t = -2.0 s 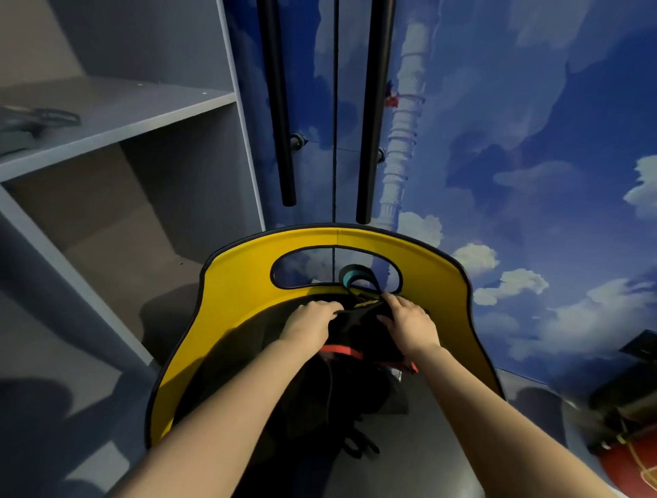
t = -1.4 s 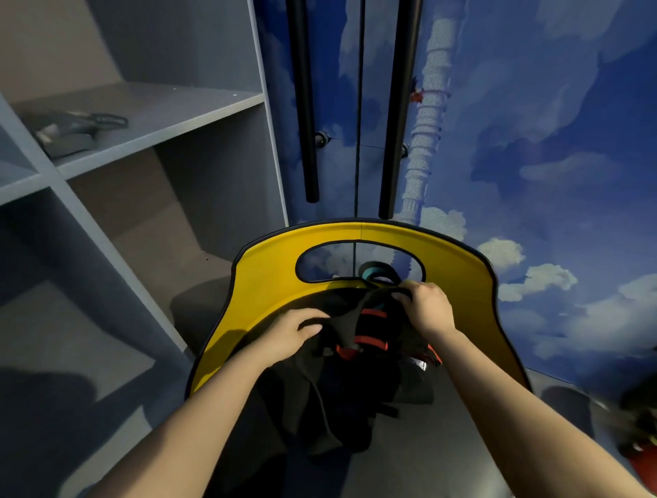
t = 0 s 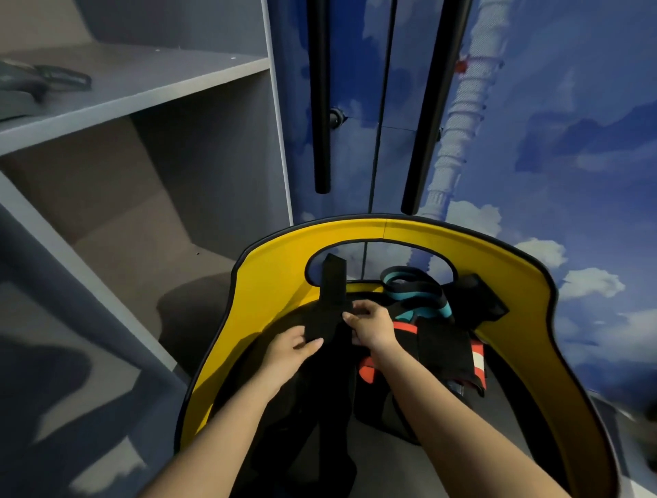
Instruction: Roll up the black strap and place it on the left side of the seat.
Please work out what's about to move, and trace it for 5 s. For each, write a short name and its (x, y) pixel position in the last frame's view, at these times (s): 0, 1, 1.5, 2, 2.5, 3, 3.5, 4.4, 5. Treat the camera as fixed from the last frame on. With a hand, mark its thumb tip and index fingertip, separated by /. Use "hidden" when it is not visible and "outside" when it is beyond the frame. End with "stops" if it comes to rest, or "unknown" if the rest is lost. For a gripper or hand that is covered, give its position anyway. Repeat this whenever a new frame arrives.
black wrist strap: (331, 344) (332, 355) (332, 378) (335, 428) (334, 465) outside (348, 474) outside outside
black wrist strap with yellow logo: hidden hidden (469, 422) (469, 422) (469, 422) (469, 422) (469, 422) (469, 422) (474, 458)
black cuff with red trim: (402, 344) (402, 344) (402, 344) (402, 344) (402, 344) (402, 344) (402, 344) (413, 371) (452, 400)
left hand: (320, 338)/(301, 324) (324, 314)/(313, 307) (326, 374)/(309, 369) (333, 474)/(329, 457) outside outside outside/(351, 472) (398, 385)/(380, 372) (422, 371)/(404, 369)
right hand: (345, 313)/(347, 305) (351, 341)/(347, 306) (338, 387)/(356, 394) (344, 471)/(349, 468) outside/(347, 456) outside/(356, 484) outside/(364, 480) (415, 379)/(428, 349) (470, 404)/(472, 408)

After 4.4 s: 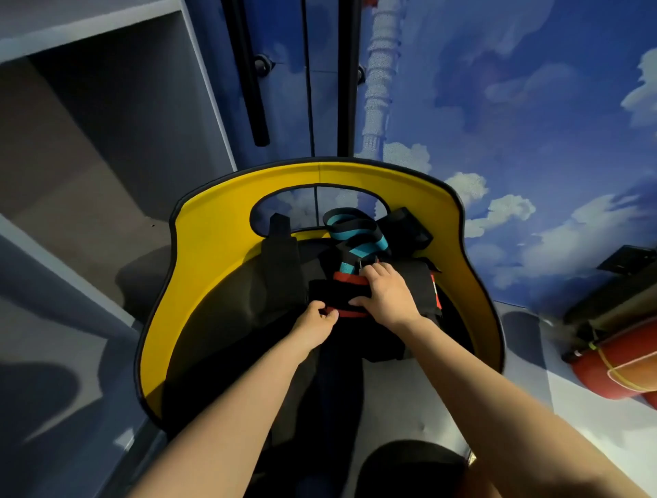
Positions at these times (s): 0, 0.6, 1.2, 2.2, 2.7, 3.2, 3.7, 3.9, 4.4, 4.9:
black wrist strap with yellow logo: (395, 334) (398, 354) (399, 320) (398, 306) (390, 262) (387, 261) (369, 269) (367, 279) (288, 305) (300, 306)
black cuff with red trim: (349, 295) (374, 308) (356, 316) (358, 294) (360, 341) (360, 341) (360, 341) (360, 341) (360, 341) (358, 302)
red and white striped wrist wrap: (429, 290) (429, 290) (398, 303) (416, 301) (430, 299) (403, 322) (431, 365) (431, 365) (420, 375) (416, 328)
left hand: (337, 307)/(324, 302) (353, 291)/(342, 295) (333, 285)/(325, 297) (349, 324)/(355, 290) (350, 235)/(380, 208) (330, 239)/(316, 233) (378, 261)/(376, 264) (370, 229)/(374, 234) (259, 300)/(255, 292) (278, 276)/(279, 279)
right hand: (351, 301)/(362, 275) (391, 310)/(395, 315) (413, 284)/(423, 276) (395, 291)/(404, 300) (431, 223)/(403, 259) (410, 234)/(405, 231) (416, 232)/(408, 227) (399, 259)/(398, 240) (383, 343)/(376, 306) (335, 325)/(324, 279)

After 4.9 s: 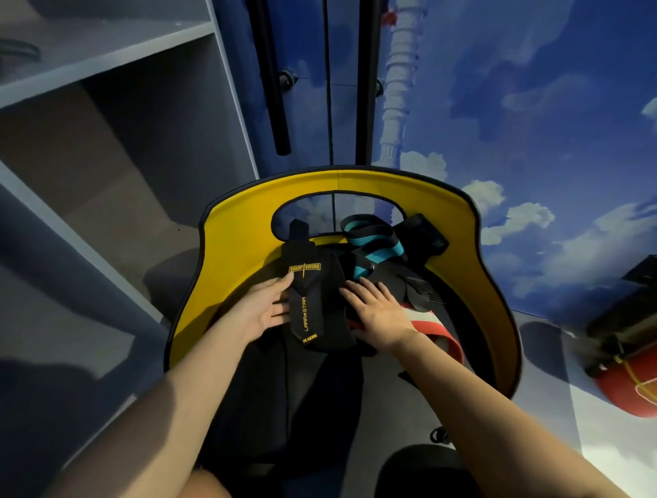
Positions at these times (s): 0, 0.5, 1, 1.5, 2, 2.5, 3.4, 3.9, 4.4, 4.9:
black wrist strap with yellow logo: (318, 306) (302, 300) (312, 305) (308, 282) (306, 282) (311, 295) (312, 288) (316, 293) (329, 274) (305, 321)
black cuff with red trim: (376, 302) (374, 289) (363, 294) (375, 291) stops
red and white striped wrist wrap: (431, 331) (450, 307) (445, 316) stops
left hand: (298, 277)/(299, 280) (271, 268)/(271, 272) (295, 263)/(297, 267) (288, 295)/(287, 275) (301, 281)/(296, 278) (288, 266)/(280, 262) (289, 246)/(277, 241) (292, 281)/(295, 298) (347, 289)/(334, 287) (294, 293)/(299, 300)
right hand: (351, 326)/(342, 281) (407, 286)/(400, 265) (364, 291)/(363, 254) (303, 257)/(307, 256) (297, 245)/(314, 247) (311, 246)/(318, 252) (312, 257)/(322, 253) (333, 313)/(348, 318) (320, 231)/(320, 240) (320, 318)/(319, 312)

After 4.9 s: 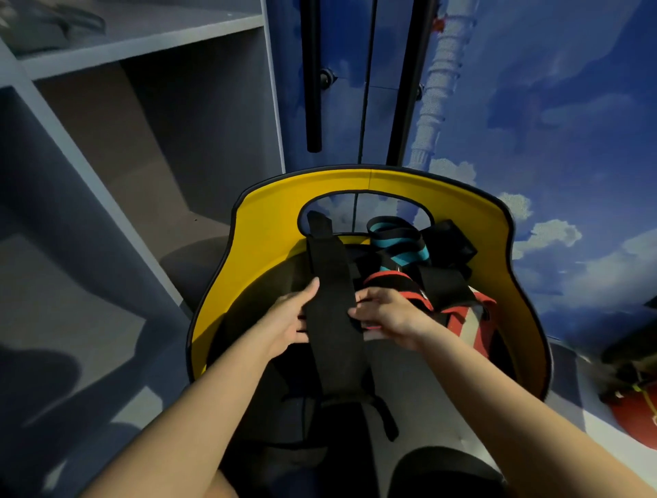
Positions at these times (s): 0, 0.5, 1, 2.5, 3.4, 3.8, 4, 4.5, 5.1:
black wrist strap with yellow logo: (334, 313) (329, 329) (327, 325) (330, 344) (331, 367) (332, 368) (331, 370) (333, 367) (332, 357)
left hand: (326, 284)/(327, 293) (325, 340)/(309, 324) (314, 290)/(301, 294) (313, 367)/(304, 327) (331, 456)/(339, 451) (336, 482)/(342, 452) (338, 484)/(338, 464) (348, 482)/(343, 462) (341, 459)/(340, 455)
right hand: (349, 312)/(350, 305) (347, 289)/(358, 305) (340, 291)/(346, 291) (350, 361)/(350, 326) (352, 461)/(343, 449) (354, 477)/(347, 455) (355, 486)/(345, 459) (350, 482)/(342, 461) (346, 452)/(357, 452)

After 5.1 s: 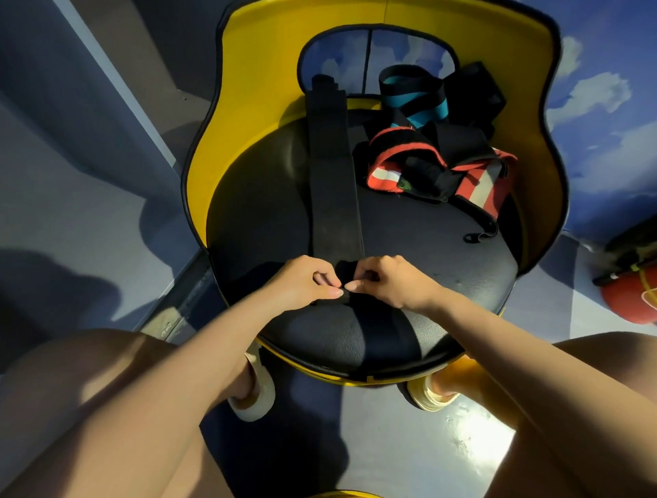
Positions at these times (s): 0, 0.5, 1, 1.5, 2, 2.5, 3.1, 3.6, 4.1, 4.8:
left hand: (341, 291)/(340, 288) (342, 283)/(350, 275) (344, 296)/(342, 268) (339, 290)/(333, 275) (337, 278)/(330, 261) (339, 277)/(342, 259) (336, 272)/(328, 252) (336, 275)/(334, 247) stops
right hand: (346, 285)/(357, 287) (345, 279)/(356, 285) (344, 273)/(361, 277) (345, 294)/(350, 275) (346, 280)/(345, 264) (353, 274)/(353, 259) (348, 265)/(349, 262) (349, 257)/(346, 265) (345, 268)/(343, 244) (356, 275)/(343, 246)

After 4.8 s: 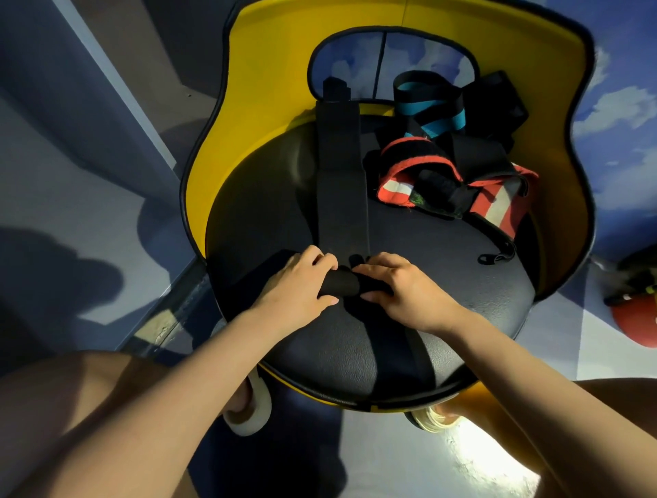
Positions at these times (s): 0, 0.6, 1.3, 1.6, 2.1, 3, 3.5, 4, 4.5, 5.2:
black wrist strap with yellow logo: (342, 205) (342, 206) (346, 210) (348, 209) (351, 213) (352, 218) stops
left hand: (341, 292)/(337, 263) (344, 289)/(337, 268) (342, 289)/(338, 261) (347, 295)/(344, 264) (349, 290)/(349, 275) (349, 295)/(354, 257) (351, 296)/(353, 259) (363, 298)/(360, 264) (357, 300)/(357, 270) (361, 278)/(358, 248)
right hand: (363, 295)/(350, 264) (360, 290)/(364, 263) (359, 292)/(363, 264) (362, 285)/(364, 267) (367, 274)/(367, 270) (365, 295)/(358, 260) (370, 308)/(359, 266) (366, 265)/(358, 241) (354, 249)/(341, 239) (376, 300)/(362, 263)

